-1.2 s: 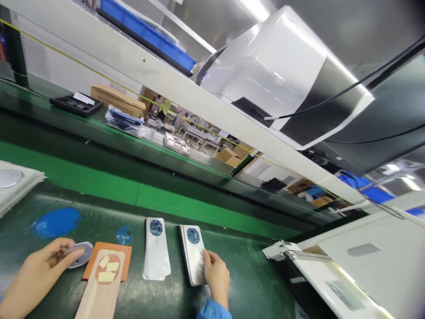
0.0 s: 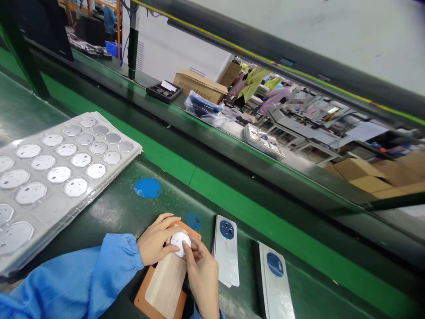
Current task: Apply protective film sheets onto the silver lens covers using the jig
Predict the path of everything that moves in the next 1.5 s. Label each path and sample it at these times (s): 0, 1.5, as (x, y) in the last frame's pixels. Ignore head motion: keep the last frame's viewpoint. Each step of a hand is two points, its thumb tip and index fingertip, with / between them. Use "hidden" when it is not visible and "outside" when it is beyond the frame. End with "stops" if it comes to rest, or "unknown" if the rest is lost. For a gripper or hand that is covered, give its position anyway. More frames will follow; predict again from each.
right hand: (185, 241)/(184, 237) (213, 259)/(216, 250)

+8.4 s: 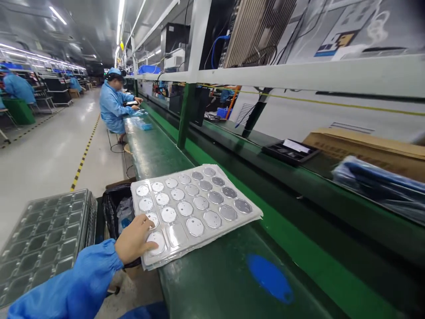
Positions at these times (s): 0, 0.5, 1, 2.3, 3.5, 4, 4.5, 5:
round silver lens cover: (155, 243) (155, 241) outside outside outside outside outside outside
left hand: (153, 244)/(153, 231) (153, 247)/(151, 233) outside outside outside outside unknown

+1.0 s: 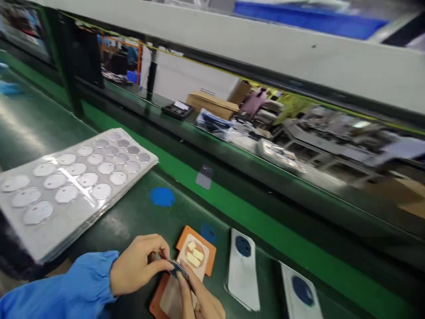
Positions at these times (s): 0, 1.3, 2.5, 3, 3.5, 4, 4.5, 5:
round silver lens cover: (178, 269) (201, 249) (199, 244) (204, 242) (202, 245) (201, 249) hidden hidden
silver phone back panel: (243, 269) (252, 258) (244, 249) (250, 247) (252, 250) (239, 253) (193, 263) (206, 273)
round blue protective film: (243, 246) (254, 240) (243, 238) (247, 237) (249, 238) (235, 234) (199, 244) (210, 248)
left hand: (170, 258)/(166, 260) (199, 252)/(207, 246) (195, 247)/(211, 246) (190, 239)/(213, 244) unknown
right hand: (185, 281)/(183, 264) (236, 262)/(254, 264) (237, 255)/(249, 250) (236, 255)/(256, 252) (233, 254)/(249, 253) (222, 255)/(246, 255) (198, 265)/(205, 255) (211, 271)/(200, 266)

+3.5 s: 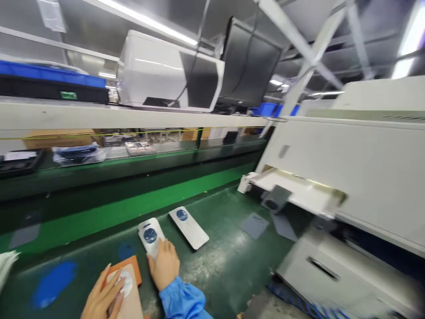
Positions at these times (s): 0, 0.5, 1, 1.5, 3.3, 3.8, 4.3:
silver phone back panel: (153, 242) (135, 263) outside outside hidden hidden outside
round blue protective film: (150, 235) (134, 250) (109, 300) (118, 291) (56, 295) (72, 301) (72, 301)
right hand: (152, 256)/(158, 243) (137, 276)/(148, 253) outside/(127, 296) (126, 309)/(125, 315) unknown

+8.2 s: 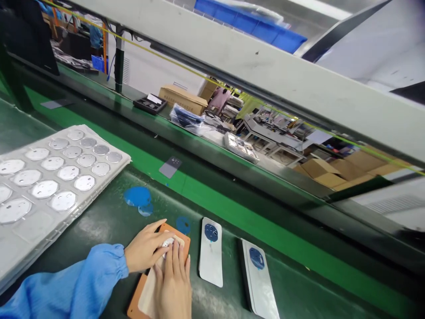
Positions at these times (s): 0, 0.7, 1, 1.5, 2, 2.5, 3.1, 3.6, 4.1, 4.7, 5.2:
silver phone back panel: (211, 252) (213, 246) (216, 245) (221, 246) (221, 251) (225, 248) (241, 255) (242, 255) (245, 263) (218, 289) (214, 300)
round blue protective film: (211, 232) (213, 229) (216, 228) (222, 227) (219, 228) (223, 229) (236, 229) (237, 228) (236, 230) (214, 251) (213, 261)
silver phone back panel: hidden hidden hidden hidden hidden hidden (212, 241) (212, 239) (217, 251) stops
left hand: (165, 248)/(176, 235) (170, 246)/(181, 240) (169, 244)/(181, 238) (173, 250)/(181, 245) (208, 234)/(202, 226) (213, 236)/(205, 226) (232, 244)/(218, 231) (229, 242)/(216, 225) (231, 235)/(225, 230) (214, 265)/(212, 243) (197, 270)/(210, 269)
right hand: (157, 264)/(173, 243) (200, 256)/(217, 254) (205, 253)/(217, 252) (211, 255)/(221, 250) (209, 262)/(219, 256) (213, 255)/(218, 249) (228, 261)/(228, 251) (231, 261)/(229, 251) (219, 267)/(232, 259) (205, 282)/(200, 265) (204, 285)/(193, 292)

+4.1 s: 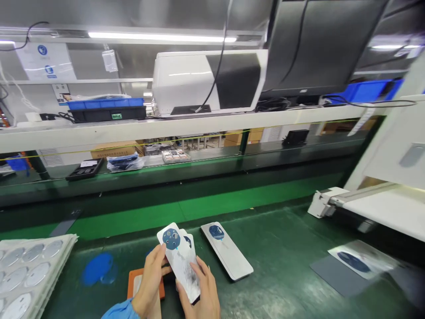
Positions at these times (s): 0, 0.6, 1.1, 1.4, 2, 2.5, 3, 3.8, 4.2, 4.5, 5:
silver phone back panel: (181, 261) (161, 305) outside (163, 318) (161, 317) (162, 316) (162, 318) hidden hidden hidden outside
round blue protective film: (171, 238) (156, 272) (159, 282) (161, 281) (159, 283) (160, 282) (160, 284) (95, 276) stops
left hand: (170, 246)/(174, 244) (161, 283)/(162, 264) (155, 302)/(164, 291) (157, 301)/(166, 291) (154, 303)/(163, 292) (156, 304)/(163, 297) (158, 307)/(163, 298) (99, 280)/(106, 280) (138, 286)/(143, 290) (137, 274)/(148, 286) (128, 295)/(137, 286)
right hand: (183, 281)/(190, 264) (164, 307)/(166, 295) (165, 310)/outside (167, 311)/outside (165, 307)/outside (166, 308)/outside (166, 313)/outside unknown

